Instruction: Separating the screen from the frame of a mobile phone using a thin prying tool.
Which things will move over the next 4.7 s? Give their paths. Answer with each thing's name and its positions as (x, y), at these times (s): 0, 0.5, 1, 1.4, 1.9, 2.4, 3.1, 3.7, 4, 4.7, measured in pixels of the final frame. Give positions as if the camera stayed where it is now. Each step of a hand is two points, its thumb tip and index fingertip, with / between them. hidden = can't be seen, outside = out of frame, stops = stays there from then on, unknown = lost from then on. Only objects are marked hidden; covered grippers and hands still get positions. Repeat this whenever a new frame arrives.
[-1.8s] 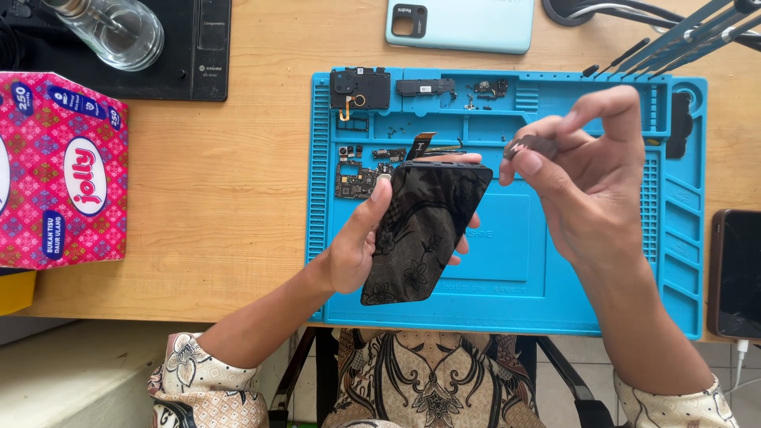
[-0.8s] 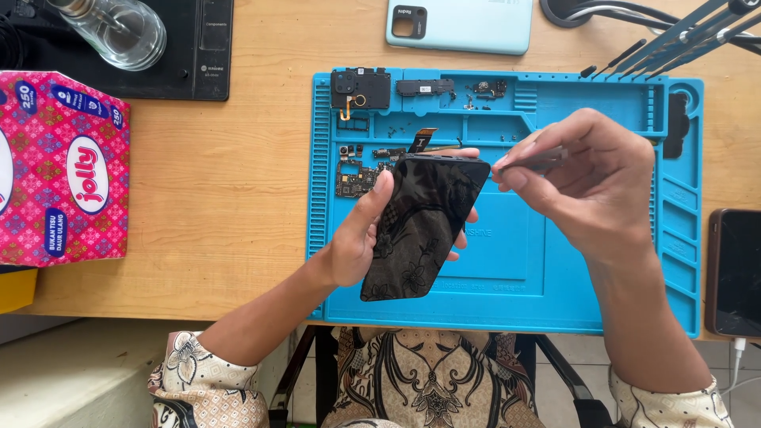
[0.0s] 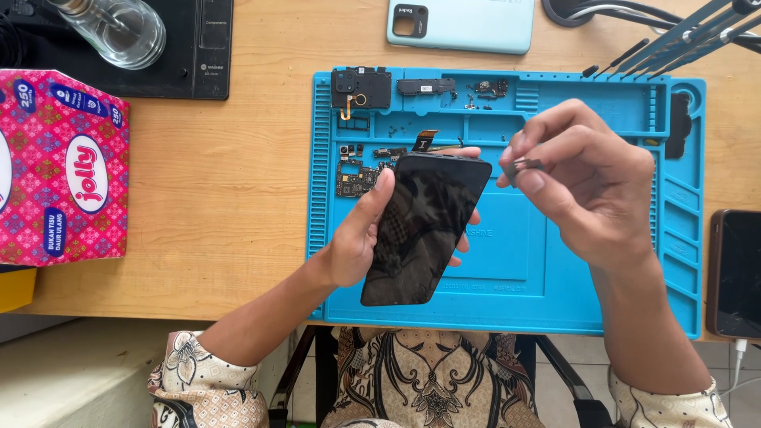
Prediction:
metal razor blade: (523, 166) (528, 163) (523, 157) (524, 161) (522, 163) (515, 165) (486, 168) (485, 171) (484, 174) (482, 168)
left hand: (387, 168)/(467, 156) (370, 152)/(456, 139) (371, 153)/(455, 140) (366, 154)/(458, 141) (370, 156)/(461, 145) (394, 180)/(470, 179) (392, 177)/(467, 172) (391, 176)/(469, 182) (396, 177)/(467, 177) (401, 173)/(466, 192)
right hand: (521, 171)/(525, 171) (518, 167)/(516, 163) (507, 170)/(511, 153) (506, 169)/(506, 157) (503, 171)/(504, 156) (501, 167)/(508, 157) (493, 167)/(496, 170) (487, 173)/(492, 169) (485, 179)/(491, 173) (484, 172)/(483, 169)

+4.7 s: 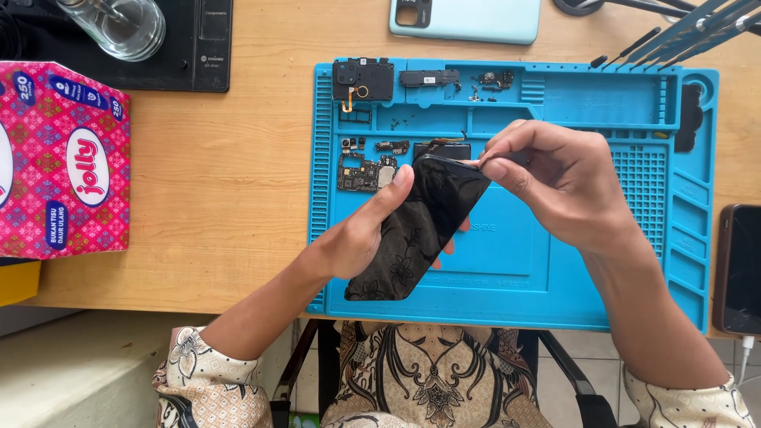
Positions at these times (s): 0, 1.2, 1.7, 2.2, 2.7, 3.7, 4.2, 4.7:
left hand: (405, 167)/(471, 187) (401, 163)/(469, 207) (406, 166)/(467, 208) (413, 168)/(463, 227) (404, 160)/(467, 185) (405, 167)/(469, 207) (410, 168)/(467, 217) (417, 172)/(465, 221)

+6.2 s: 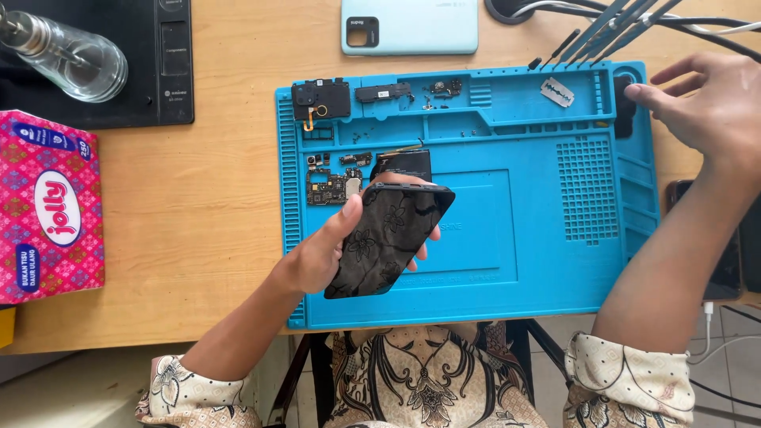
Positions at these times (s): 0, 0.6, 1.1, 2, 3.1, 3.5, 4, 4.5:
black phone screen and frame: (388, 237) (386, 231) (389, 237) (386, 251) (382, 252) (381, 252) (375, 252) (380, 256)
thin black prying card: (624, 106) (647, 82) (496, 183) (497, 190) (505, 205) (508, 214) (493, 218) (488, 222)
left hand: (357, 199)/(430, 196) (349, 188)/(429, 194) (348, 191)/(432, 166) (334, 208)/(424, 182) (332, 210)/(423, 181) (328, 211)/(425, 184) (334, 201)/(424, 179) (358, 203)/(430, 196)
right hand: (627, 87)/(652, 88) (641, 78)/(674, 72) (475, 186)/(482, 175) (451, 200)/(461, 186) (448, 194)/(467, 190) (453, 210)/(473, 198) (447, 203)/(461, 196) (442, 202)/(455, 197)

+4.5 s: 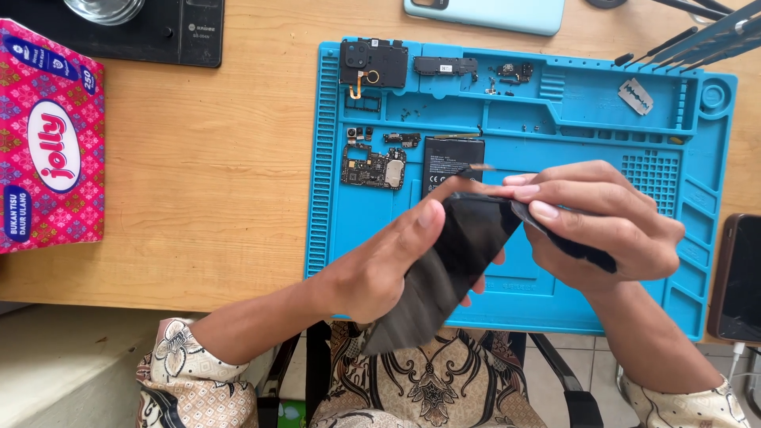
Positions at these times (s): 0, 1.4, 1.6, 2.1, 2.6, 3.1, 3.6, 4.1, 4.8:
black phone screen and frame: (442, 266) (338, 171) (421, 150) (474, 290) (470, 261) (470, 269) (467, 273) stops
thin black prying card: (564, 241) (519, 197) (609, 171) (600, 208) (651, 217) (572, 258) (567, 260) (580, 255) (587, 248)
left hand: (438, 206)/(501, 201) (266, 181)/(263, 68) (250, 154)/(285, 24) (418, 165)/(508, 202) (442, 232)/(534, 196) (454, 257)/(540, 213) (462, 262)/(538, 216) (460, 253)/(525, 219) (463, 246)/(541, 214)
right hand: (516, 211)/(539, 210) (482, 200)/(468, 184) (567, 161)/(556, 144) (560, 227)/(539, 224) (613, 212)/(669, 163) (553, 262)/(579, 247) (544, 265)/(565, 247) (524, 261)/(551, 234) (537, 248)/(534, 238)

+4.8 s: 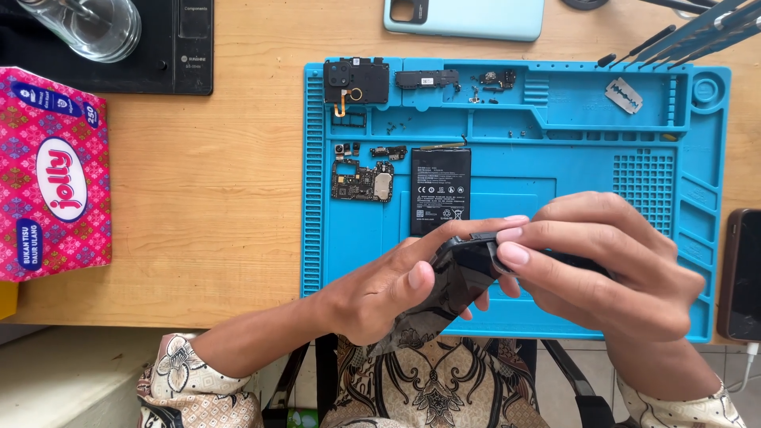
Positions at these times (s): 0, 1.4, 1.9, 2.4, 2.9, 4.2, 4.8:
black phone screen and frame: (438, 292) (451, 270) (426, 252) (429, 253) (435, 253) (436, 284) (436, 284)
thin black prying card: (561, 260) (545, 222) (531, 207) (538, 201) (536, 212) (577, 264) (573, 270)
left hand: (427, 266)/(517, 226) (496, 358)/(494, 254) (487, 304)/(485, 243) (491, 311)/(490, 243) (492, 327)/(458, 197) (399, 277)/(478, 227) (407, 270)/(482, 231)
right hand: (513, 261)/(509, 252) (541, 298)/(547, 282) (536, 257)/(553, 253) (543, 252)/(564, 263) (545, 269)/(556, 260) (527, 246)/(543, 242) (524, 251)/(531, 240)

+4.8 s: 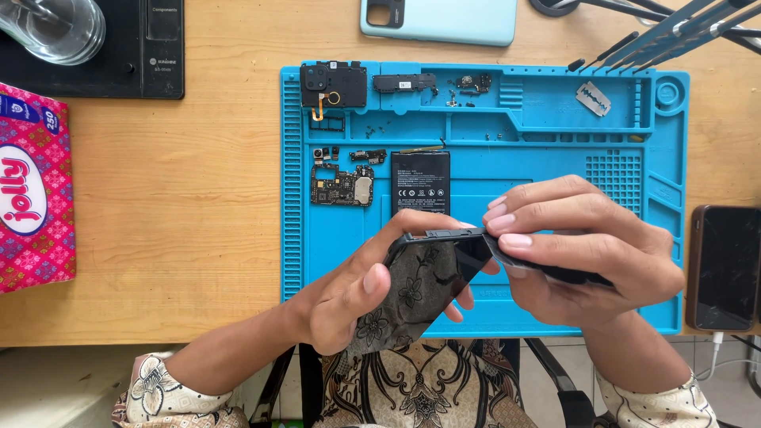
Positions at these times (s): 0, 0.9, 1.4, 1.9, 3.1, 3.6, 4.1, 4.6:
black phone screen and frame: (416, 287) (414, 287) (416, 278) (410, 283) (405, 275) stops
thin black prying card: (549, 267) (545, 262) (541, 240) (547, 217) (522, 179) (511, 180) (509, 180) (517, 185)
left hand: (386, 273)/(461, 232) (390, 267)/(454, 228) (399, 252)/(447, 224) (399, 240)/(437, 241) (399, 218)/(429, 230) (402, 217)/(439, 227) (401, 216)/(440, 223) (408, 219)/(431, 239)
right hand: (502, 251)/(509, 239) (494, 244)/(500, 236) (487, 222)/(493, 223) (483, 231)/(493, 218) (472, 197)/(474, 214) (466, 200)/(468, 213) (463, 192)/(465, 212) (467, 203)/(468, 211)

